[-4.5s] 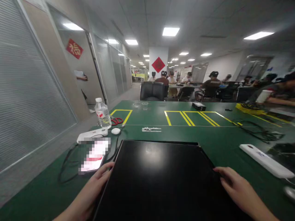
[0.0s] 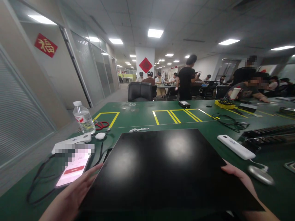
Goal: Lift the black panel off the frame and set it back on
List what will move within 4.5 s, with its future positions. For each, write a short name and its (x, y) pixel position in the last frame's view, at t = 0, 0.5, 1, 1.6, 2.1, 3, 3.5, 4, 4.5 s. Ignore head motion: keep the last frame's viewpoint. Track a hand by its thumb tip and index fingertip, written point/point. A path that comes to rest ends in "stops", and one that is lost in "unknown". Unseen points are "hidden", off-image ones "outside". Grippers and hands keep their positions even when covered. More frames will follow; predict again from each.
black flat panel: (164, 169) (133, 181) (134, 183) (139, 182) (138, 183) (137, 184) (138, 182) (137, 181) (142, 181)
right hand: (220, 165)/(206, 154) (198, 177)/(184, 168) (197, 164)/(195, 161) (197, 161)/(198, 160) (194, 165)/(195, 162) (190, 171)/(191, 168) (191, 170)/(191, 168) (189, 170)/(190, 169) (192, 168)/(191, 167)

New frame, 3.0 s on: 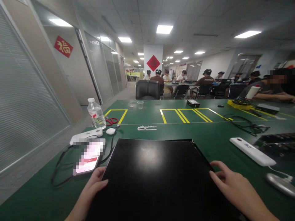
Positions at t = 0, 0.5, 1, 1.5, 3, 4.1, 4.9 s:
left hand: (110, 178)/(108, 171) (110, 168)/(109, 163) (108, 169)/(109, 163) (114, 174)/(114, 172) (99, 186)/(97, 191) (104, 171)/(100, 165) (106, 168)/(109, 161)
right hand: (210, 172)/(209, 168) (211, 171)/(209, 168) (209, 170)/(208, 169) (212, 168)/(210, 168) (216, 171)/(215, 171) (209, 171)/(204, 166) (209, 170)/(205, 167)

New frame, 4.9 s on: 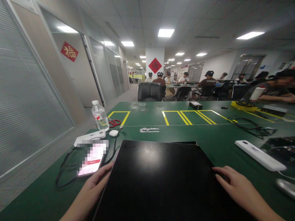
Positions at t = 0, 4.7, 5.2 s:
black flat panel: (159, 179) (204, 157) (172, 174)
right hand: (216, 173)/(212, 171) (237, 173)/(238, 173) (239, 185)/(241, 182)

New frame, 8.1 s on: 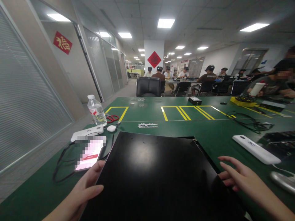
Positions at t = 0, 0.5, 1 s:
left hand: (104, 184)/(109, 160) (106, 188)/(113, 161) (109, 199)/(121, 163)

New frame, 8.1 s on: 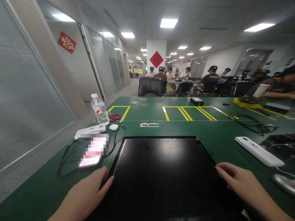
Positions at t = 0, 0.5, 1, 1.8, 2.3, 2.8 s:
left hand: (113, 177)/(108, 181) (109, 176)/(107, 182) (108, 175)/(107, 181) (112, 167)/(102, 174) (117, 166)/(103, 173) (114, 163)/(106, 173)
right hand: (216, 167)/(214, 170) (218, 167)/(216, 169) (219, 174)/(217, 172) (219, 171)/(217, 171) stops

